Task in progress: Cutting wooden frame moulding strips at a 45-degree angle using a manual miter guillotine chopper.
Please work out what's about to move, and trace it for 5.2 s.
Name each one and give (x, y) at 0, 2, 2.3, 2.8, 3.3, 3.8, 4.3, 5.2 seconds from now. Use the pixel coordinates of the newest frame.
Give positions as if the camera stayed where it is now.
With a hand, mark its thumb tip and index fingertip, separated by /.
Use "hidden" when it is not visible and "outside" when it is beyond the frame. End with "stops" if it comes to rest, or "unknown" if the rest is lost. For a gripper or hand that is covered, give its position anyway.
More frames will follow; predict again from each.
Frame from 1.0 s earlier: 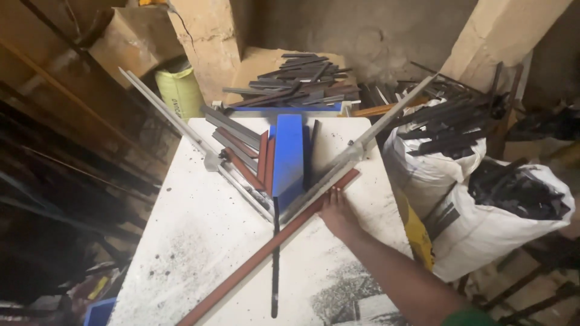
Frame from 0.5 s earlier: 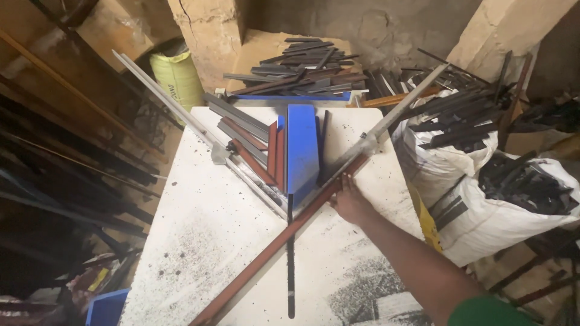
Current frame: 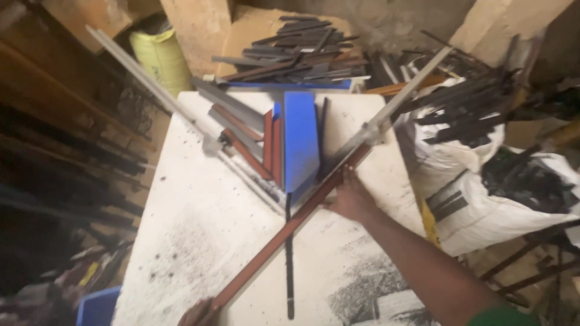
long red-brown moulding strip: (281, 237) (285, 236) (261, 255) (252, 260) (254, 290) (284, 236) (259, 258) (227, 299)
right hand: (322, 206)/(334, 181) (325, 208)/(338, 183) (317, 209)/(335, 182) (316, 204)/(333, 188) (323, 275)/(331, 244) (321, 208)/(331, 186) (316, 208)/(340, 176) (333, 249)/(343, 220)

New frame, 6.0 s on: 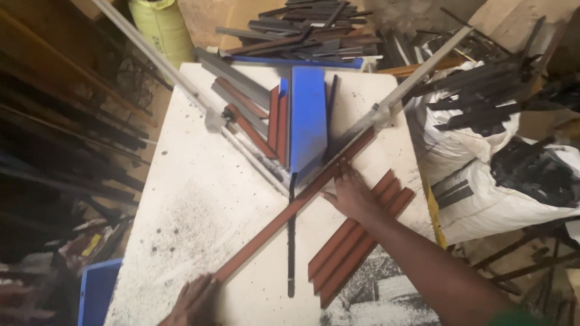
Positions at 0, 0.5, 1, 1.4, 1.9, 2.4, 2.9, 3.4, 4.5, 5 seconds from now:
long red-brown moulding strip: (276, 225) (238, 252) (209, 287) (260, 261) (277, 221) (253, 242) (211, 278) (269, 253) (244, 245) (211, 279)
short red-brown mitred piece: hidden hidden (341, 202) (353, 233) (364, 227) stops
short red-brown mitred piece: hidden hidden hidden hidden hidden hidden (344, 180) (356, 221) (360, 216) (360, 216)
left hand: (223, 312)/(218, 278) (196, 293)/(216, 272) (188, 306)/(215, 280) (265, 266)/(271, 254) (216, 303)/(217, 270) (199, 293)/(216, 273) (206, 295)/(215, 275) (274, 252)/(280, 242) (224, 294)/(228, 261) (222, 283)/(233, 259)
right hand: (323, 191)/(339, 166) (317, 189)/(340, 159) (322, 214)/(333, 182) (307, 251)/(317, 220) (331, 180)/(342, 160) (317, 189)/(343, 157) (321, 199)/(343, 171) (307, 244)/(317, 212) (321, 186)/(347, 158) (327, 204)/(342, 168)

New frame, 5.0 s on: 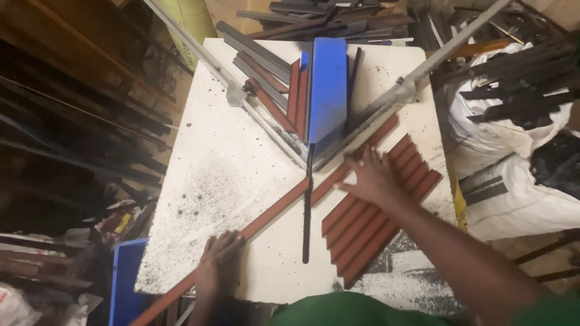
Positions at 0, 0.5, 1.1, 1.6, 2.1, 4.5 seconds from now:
long red-brown moulding strip: (222, 253) (285, 219) (277, 208) (281, 202) (248, 246) (336, 163)
short red-brown mitred piece: (354, 159) (360, 189) stops
left hand: (233, 256)/(243, 235) (287, 208)/(285, 198) (238, 259)/(242, 238) (220, 246)/(246, 236) (236, 246)/(259, 240) unknown
right hand: (336, 186)/(353, 150) (319, 205)/(330, 178) (334, 171)/(355, 153) (333, 165)/(357, 145) (339, 201)/(347, 172) (331, 175)/(348, 162)

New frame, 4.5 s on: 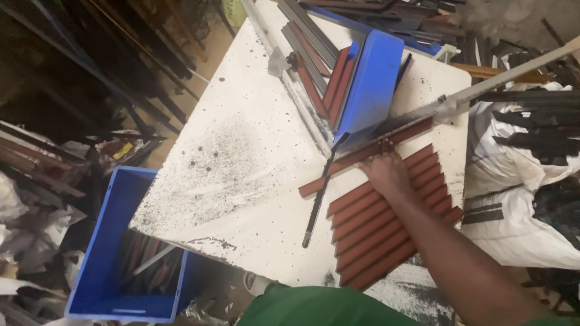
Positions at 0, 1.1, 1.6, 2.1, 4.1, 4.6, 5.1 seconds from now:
long red-brown moulding strip: (366, 155) (359, 171) (361, 158) (351, 162) (277, 112) (268, 123) (200, 184)
short red-brown mitred piece: (382, 179) (382, 179) (382, 179) (382, 179) (382, 179) (365, 176) (369, 155)
right hand: (358, 165)/(378, 157) (393, 165)/(390, 149) (395, 150)/(389, 135) (410, 144)/(401, 133) (472, 212)/(472, 200) (403, 155)/(394, 140) (407, 167)/(406, 156)

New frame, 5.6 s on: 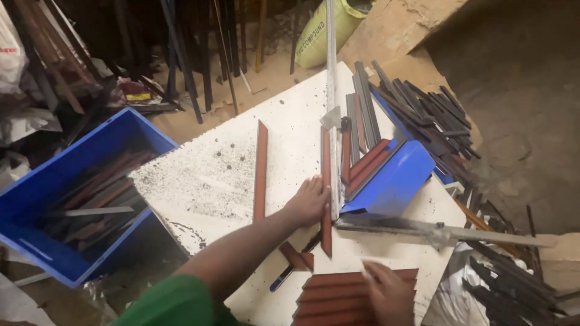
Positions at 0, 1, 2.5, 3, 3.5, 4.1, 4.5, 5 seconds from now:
short red-brown mitred piece: (357, 291) (357, 291) (357, 291) (357, 291) (357, 291) (352, 292) (331, 224) (327, 186)
short red-brown mitred piece: (360, 277) (360, 277) (321, 198) (332, 179) (328, 171) (270, 174) (255, 178) (255, 178)
short red-brown mitred piece: (326, 192) (335, 164) (248, 176) stops
left hand: (325, 202)/(326, 184) (329, 193)/(335, 163) (321, 209)/(321, 186) (329, 201)/(337, 166) (327, 197)/(332, 162) (285, 205)/(280, 179) (296, 221)/(294, 204) (324, 183)/(328, 168)
right hand: (365, 271)/(367, 261) outside (352, 254)/(351, 240) unknown

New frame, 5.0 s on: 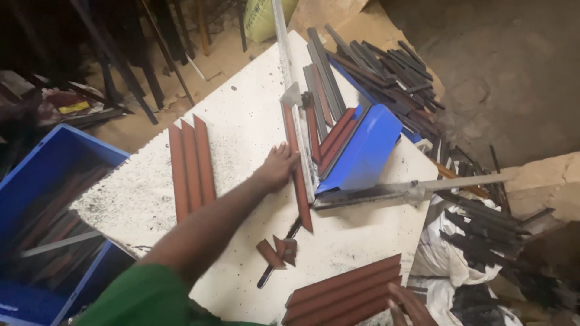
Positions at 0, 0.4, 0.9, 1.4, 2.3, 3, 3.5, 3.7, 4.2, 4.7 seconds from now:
short red-brown mitred piece: (343, 302) (343, 302) (343, 302) (343, 302) (343, 302) (343, 302) (343, 302) (343, 302) (343, 302) outside
short red-brown mitred piece: (343, 291) (343, 291) (343, 291) (343, 291) (348, 296) (301, 203) (310, 190) (312, 180) (304, 168) (229, 202)
short red-brown mitred piece: (297, 168) (305, 164) (304, 159) (304, 163) (225, 198) (246, 209) stops
left hand: (295, 164)/(297, 148) (299, 173)/(303, 142) (301, 169)/(302, 139) (297, 175)/(300, 141) (227, 192)/(227, 185) (291, 203)/(288, 179) (293, 194)/(303, 163) (298, 198)/(302, 156) (295, 183)/(299, 143) (241, 215)/(238, 185)
right hand: (392, 300)/(393, 286) (415, 318)/(417, 305) outside/(442, 322) (408, 308)/(408, 294) (390, 279)/(389, 267) (335, 312)/(336, 300) outside outside (390, 316)/(394, 306) (382, 309)/(380, 296)

